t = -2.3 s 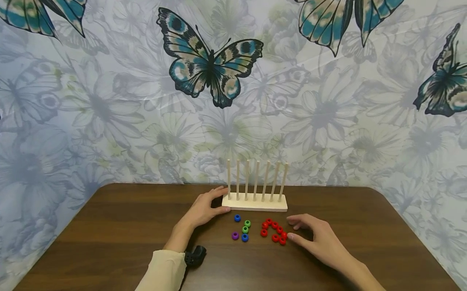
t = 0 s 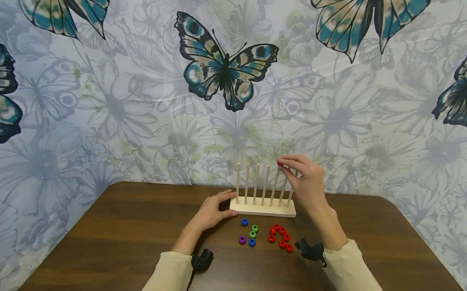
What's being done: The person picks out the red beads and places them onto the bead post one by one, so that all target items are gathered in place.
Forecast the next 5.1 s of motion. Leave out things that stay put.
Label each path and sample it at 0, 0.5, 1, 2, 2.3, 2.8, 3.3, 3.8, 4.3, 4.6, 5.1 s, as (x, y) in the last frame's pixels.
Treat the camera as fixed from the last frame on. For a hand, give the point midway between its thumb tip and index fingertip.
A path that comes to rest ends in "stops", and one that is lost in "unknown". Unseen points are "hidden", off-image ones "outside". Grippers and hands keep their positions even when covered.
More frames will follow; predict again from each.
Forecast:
red bead: (280, 163) (279, 164) (279, 165) (278, 166) (276, 175) (270, 204) stops
red bead: (277, 227) (277, 227) (277, 227) (277, 227) (277, 227) (277, 227) (277, 227) (277, 227) (277, 227) (278, 223) (280, 211)
right hand: (272, 163) (272, 163) (271, 163) (269, 164) (269, 166) (290, 174) (294, 194) (271, 219) (268, 228) (270, 223) (271, 212)

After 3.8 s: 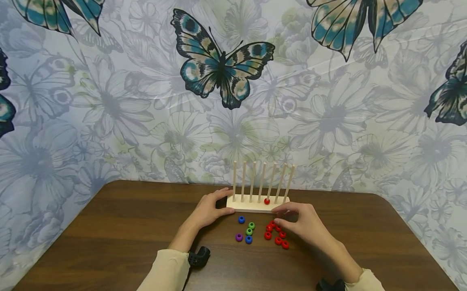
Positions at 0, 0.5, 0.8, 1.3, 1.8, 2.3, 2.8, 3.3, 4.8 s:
red bead: (273, 224) (273, 225) (274, 220) (276, 209) (280, 182) (277, 157) (275, 163) (267, 198) (267, 198)
right hand: (268, 217) (265, 225) (267, 221) (267, 210) (272, 182) (271, 158) (268, 163) (283, 163) (267, 220)

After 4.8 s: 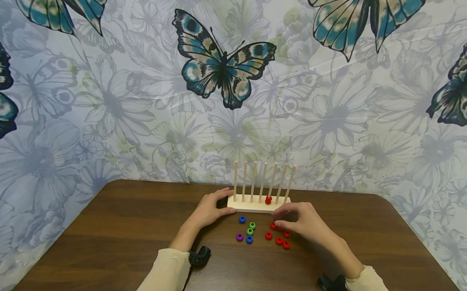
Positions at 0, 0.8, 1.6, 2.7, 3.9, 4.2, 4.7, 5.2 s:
red bead: (273, 226) (274, 219) (281, 172) (269, 195) stops
right hand: (268, 220) (267, 219) (275, 173) (273, 163) (285, 200) (275, 217) (271, 224) (272, 220)

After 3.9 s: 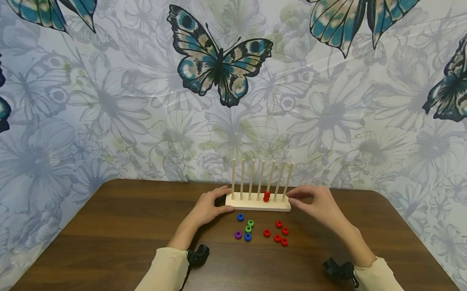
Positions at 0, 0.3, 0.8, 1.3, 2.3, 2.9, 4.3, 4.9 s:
red bead: (279, 225) (279, 225) (279, 222) (279, 217) (278, 165) (274, 160) (267, 190) (267, 190)
right hand: (283, 198) (272, 215) (269, 222) (269, 219) (271, 167) (267, 160) (291, 176) (302, 201)

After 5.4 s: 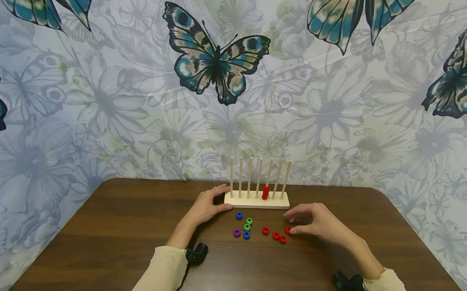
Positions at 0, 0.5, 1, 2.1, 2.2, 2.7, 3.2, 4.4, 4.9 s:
red bead: (288, 231) (286, 227) (294, 199) (271, 159) (270, 161) (265, 186) stops
right hand: (281, 224) (277, 228) (285, 201) (263, 160) (262, 161) (269, 159) (293, 175) (256, 230) (255, 233)

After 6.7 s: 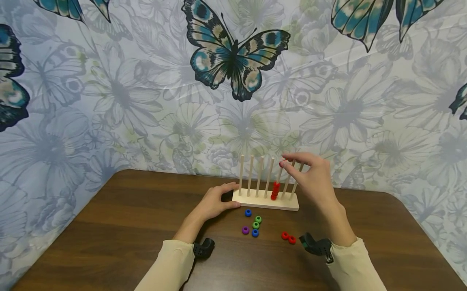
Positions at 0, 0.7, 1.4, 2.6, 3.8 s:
red bead: (292, 240) (292, 240) (292, 240) (293, 232) (288, 161)
right hand: (277, 159) (304, 171) (303, 201) (283, 232) (281, 162)

